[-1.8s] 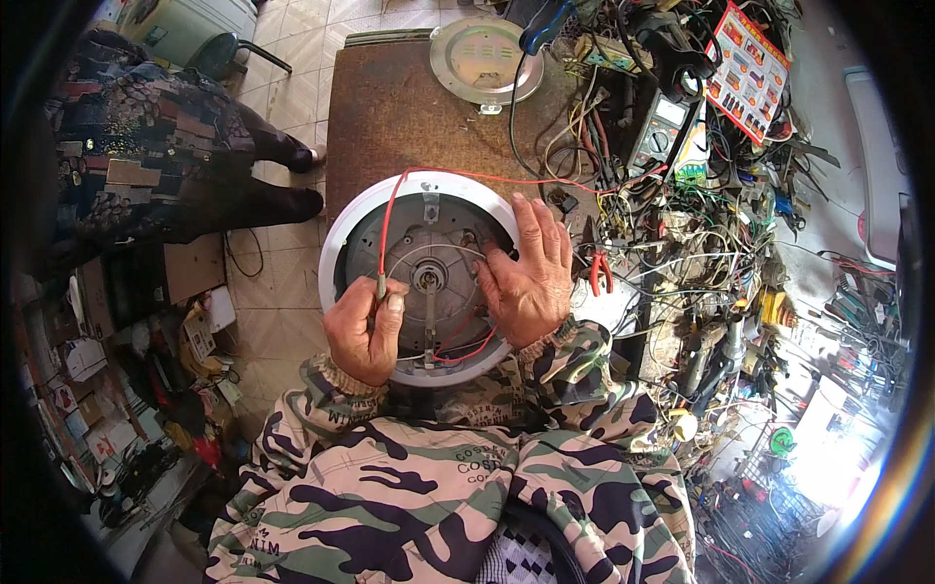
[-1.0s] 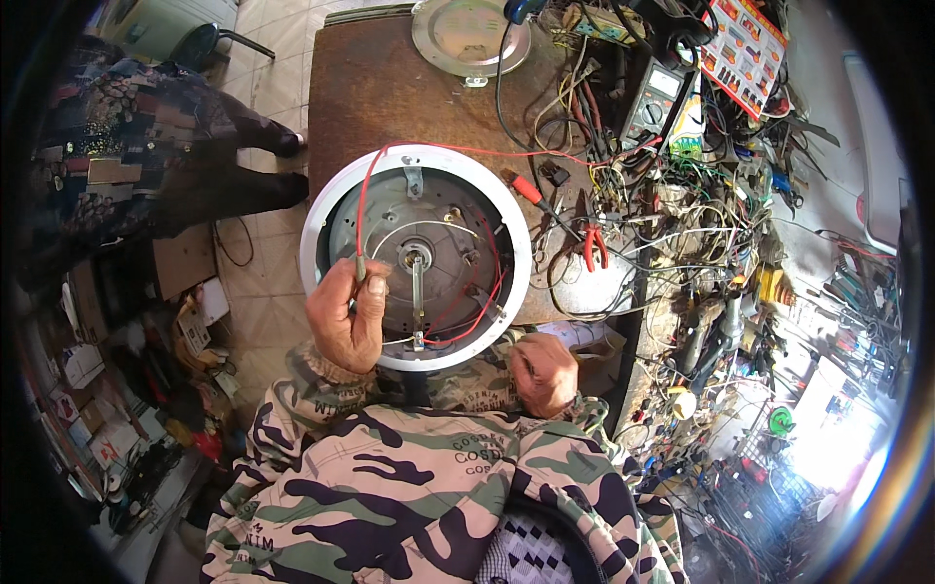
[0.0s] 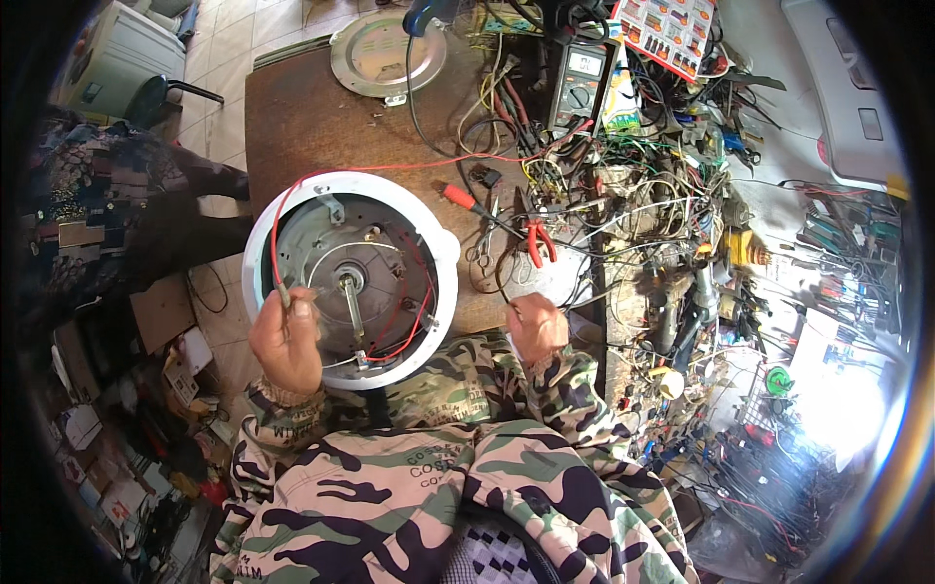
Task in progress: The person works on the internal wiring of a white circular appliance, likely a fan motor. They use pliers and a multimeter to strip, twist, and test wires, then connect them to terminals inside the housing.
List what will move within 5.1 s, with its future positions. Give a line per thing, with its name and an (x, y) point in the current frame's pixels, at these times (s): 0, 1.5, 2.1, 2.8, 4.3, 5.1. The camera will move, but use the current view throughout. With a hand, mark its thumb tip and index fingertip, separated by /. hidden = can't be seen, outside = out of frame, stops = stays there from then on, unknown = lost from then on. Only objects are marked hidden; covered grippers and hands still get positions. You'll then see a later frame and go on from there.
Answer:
multimeter probe with red lead: (286, 304) (298, 301) (288, 309) (316, 304) (358, 297) (349, 303)
multimeter probe with black lead: hidden hidden hidden (599, 208) (456, 311) (432, 308)
left hand: (296, 300)/(308, 293) (307, 299)/(315, 294) (300, 304)/(309, 298) (316, 290)/(325, 283) (365, 297)/(368, 275) (358, 301)/(361, 281)
right hand: (509, 311)/(516, 310) (479, 214)/(487, 201) (552, 219)/(562, 214) (582, 233)/(592, 239) (445, 312)/(448, 296) (420, 308)/(426, 292)

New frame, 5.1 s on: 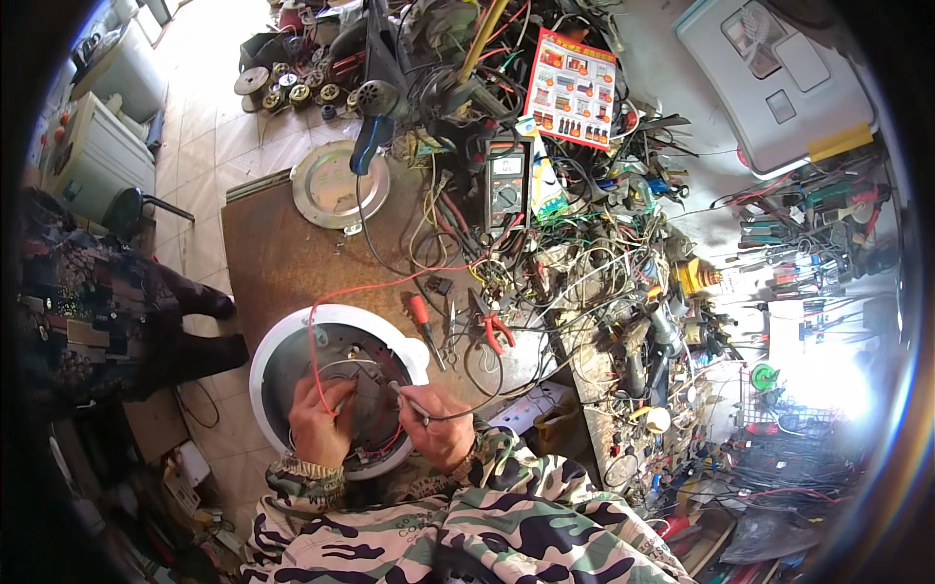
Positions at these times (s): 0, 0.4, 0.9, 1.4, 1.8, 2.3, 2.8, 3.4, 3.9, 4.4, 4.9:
multimeter probe with red lead: (342, 404) (335, 394) (346, 400) (345, 399) (345, 401) (336, 394) (312, 392) (315, 394) (317, 390) (330, 341) (332, 343)
multimeter probe with black lead: (411, 400) (413, 402) (425, 396) (423, 397) (422, 395) (485, 402) (486, 411) (441, 408) (438, 406) stops
left hand: (348, 402)/(349, 385) (350, 399)/(349, 383) (351, 399)/(349, 383) (352, 399)/(348, 384) (351, 400)/(348, 384) (349, 390)/(341, 380) (321, 391)/(319, 381) (324, 392)/(324, 384) (324, 392)/(324, 383) (340, 347)/(338, 330) (343, 345)/(339, 332)
right hand: (401, 401)/(403, 387) (399, 401)/(402, 388) (407, 393)/(408, 382) (403, 393)/(406, 382) (404, 392)/(404, 381) (485, 393)/(479, 395) (469, 409)/(465, 399) (430, 403)/(426, 385) (426, 402)/(423, 384) (422, 397)/(422, 381) (419, 397)/(421, 381)

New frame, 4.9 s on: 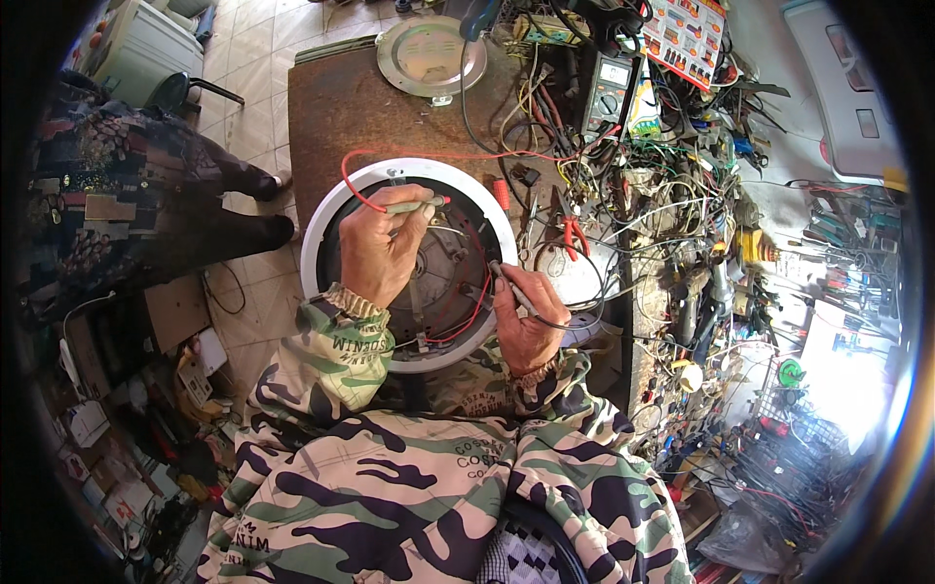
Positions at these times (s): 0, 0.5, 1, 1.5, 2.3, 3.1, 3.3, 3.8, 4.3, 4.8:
multimeter probe with red lead: (415, 206) (418, 209) (423, 218) (413, 223) (424, 218) (408, 211) (410, 212) (414, 216) (414, 217) (417, 225)
multimeter probe with black lead: (514, 291) (514, 289) (507, 305) (437, 315) (443, 317) (447, 325) stops
right hand: (500, 283)/(506, 265) (500, 281)/(506, 264) (490, 295)/(498, 276) (442, 310)/(435, 281) (446, 314)/(437, 285) (446, 305)/(444, 289) unknown

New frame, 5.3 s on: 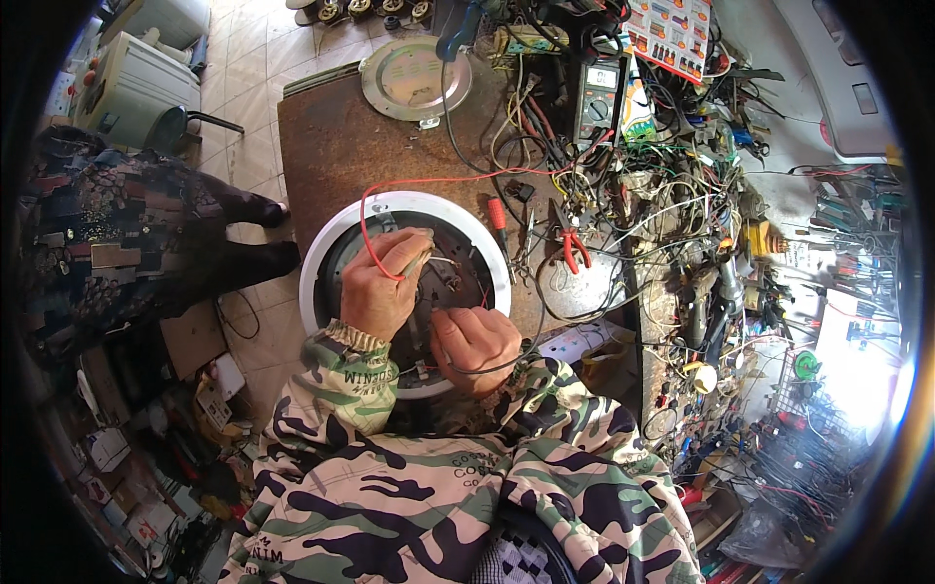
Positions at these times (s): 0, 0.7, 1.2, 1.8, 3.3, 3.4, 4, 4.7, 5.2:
multimeter probe with red lead: (415, 264) (408, 267) (410, 266) (412, 264) (419, 255) (406, 251) (404, 250) (413, 248) (428, 245)
multimeter probe with black lead: (443, 349) (427, 337) (433, 343) (438, 345) (502, 405) (505, 406) (509, 412) (509, 336) (505, 325)
right hand: (440, 338)/(432, 312) (435, 348)/(429, 311) (438, 343)/(431, 318) (441, 345)/(432, 314) (487, 399)/(491, 384) (489, 401)/(492, 385) (493, 407)/(498, 393) (486, 340)/(491, 331) (487, 328)/(487, 323)

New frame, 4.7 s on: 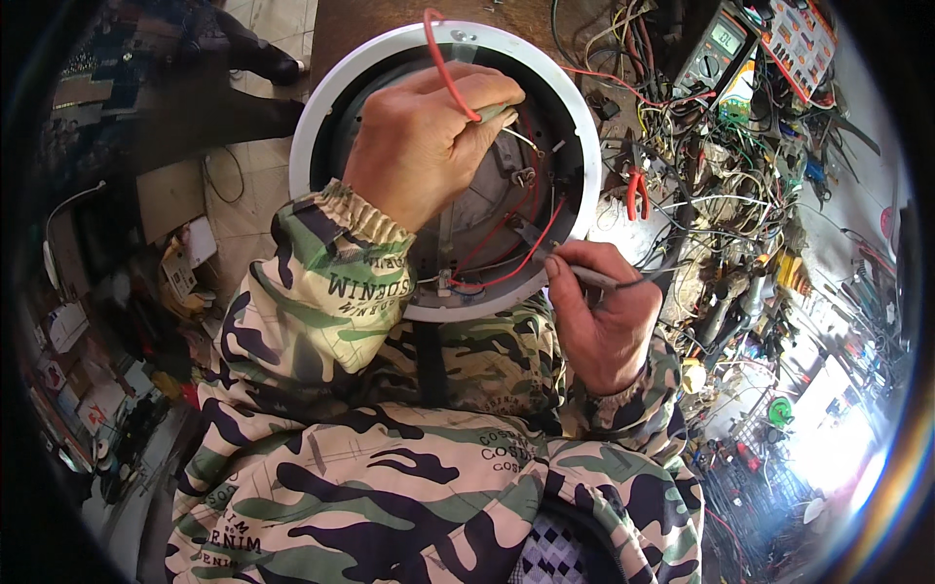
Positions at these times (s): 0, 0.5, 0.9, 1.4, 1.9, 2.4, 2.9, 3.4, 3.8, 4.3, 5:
multimeter probe with red lead: (494, 112) (516, 115) (528, 123) (528, 127) (532, 125) (531, 126) (509, 123) (395, 82) (203, 195) (221, 211) (217, 210)
multimeter probe with black lead: (579, 273) (590, 260) (554, 215) (547, 216) (543, 224) (540, 227) (546, 225) (662, 293) (666, 262) (676, 237) (658, 214)
left hand: (499, 114)/(515, 90) (512, 120)/(520, 95) (517, 120)/(527, 99) (520, 120)/(529, 103) (521, 121)/(531, 101) (515, 119)/(529, 101) (513, 123)/(516, 100) (368, 41)/(402, 48) (155, 112)/(230, 86) (185, 150)/(223, 140) (196, 173)/(217, 157)
right hand: (547, 269)/(556, 259) (564, 256)/(562, 249) (529, 231)/(537, 217) (526, 226)/(526, 215) (526, 238)/(522, 220) (523, 236)/(521, 221) (521, 238)/(530, 227) (698, 263)/(672, 274) (682, 236)/(664, 251) (684, 211)/(673, 215) (664, 196)/(661, 195)

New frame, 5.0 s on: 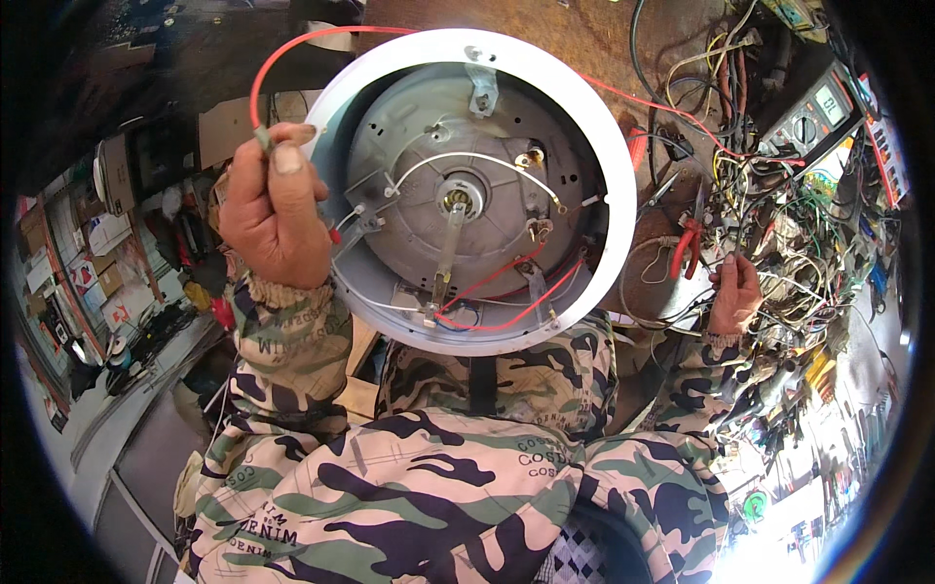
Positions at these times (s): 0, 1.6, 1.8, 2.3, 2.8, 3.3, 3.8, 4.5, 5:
multimeter probe with red lead: (297, 185) (455, 137) (543, 129) (556, 157) (552, 145) (548, 141) (565, 134) (465, 154) (441, 144)
white round appliance housing: (466, 191) (539, 204) (538, 203) (536, 205) (530, 204) stops
left hand: (279, 148)/(303, 129) (482, 139)/(472, 136) (556, 154)/(556, 119) (565, 169)/(561, 142) (559, 160)/(552, 138) (559, 156)/(555, 135) (564, 156)/(556, 129) (487, 156)/(492, 139) (463, 145)/(464, 128)
right hand: (731, 258)/(728, 255) (620, 299)/(634, 284) (615, 301)/(629, 284) (615, 304)/(626, 286) (615, 302)/(625, 284) (614, 300)/(626, 282) (659, 297)/(670, 283) (657, 232)/(664, 191) (663, 255)/(674, 221)

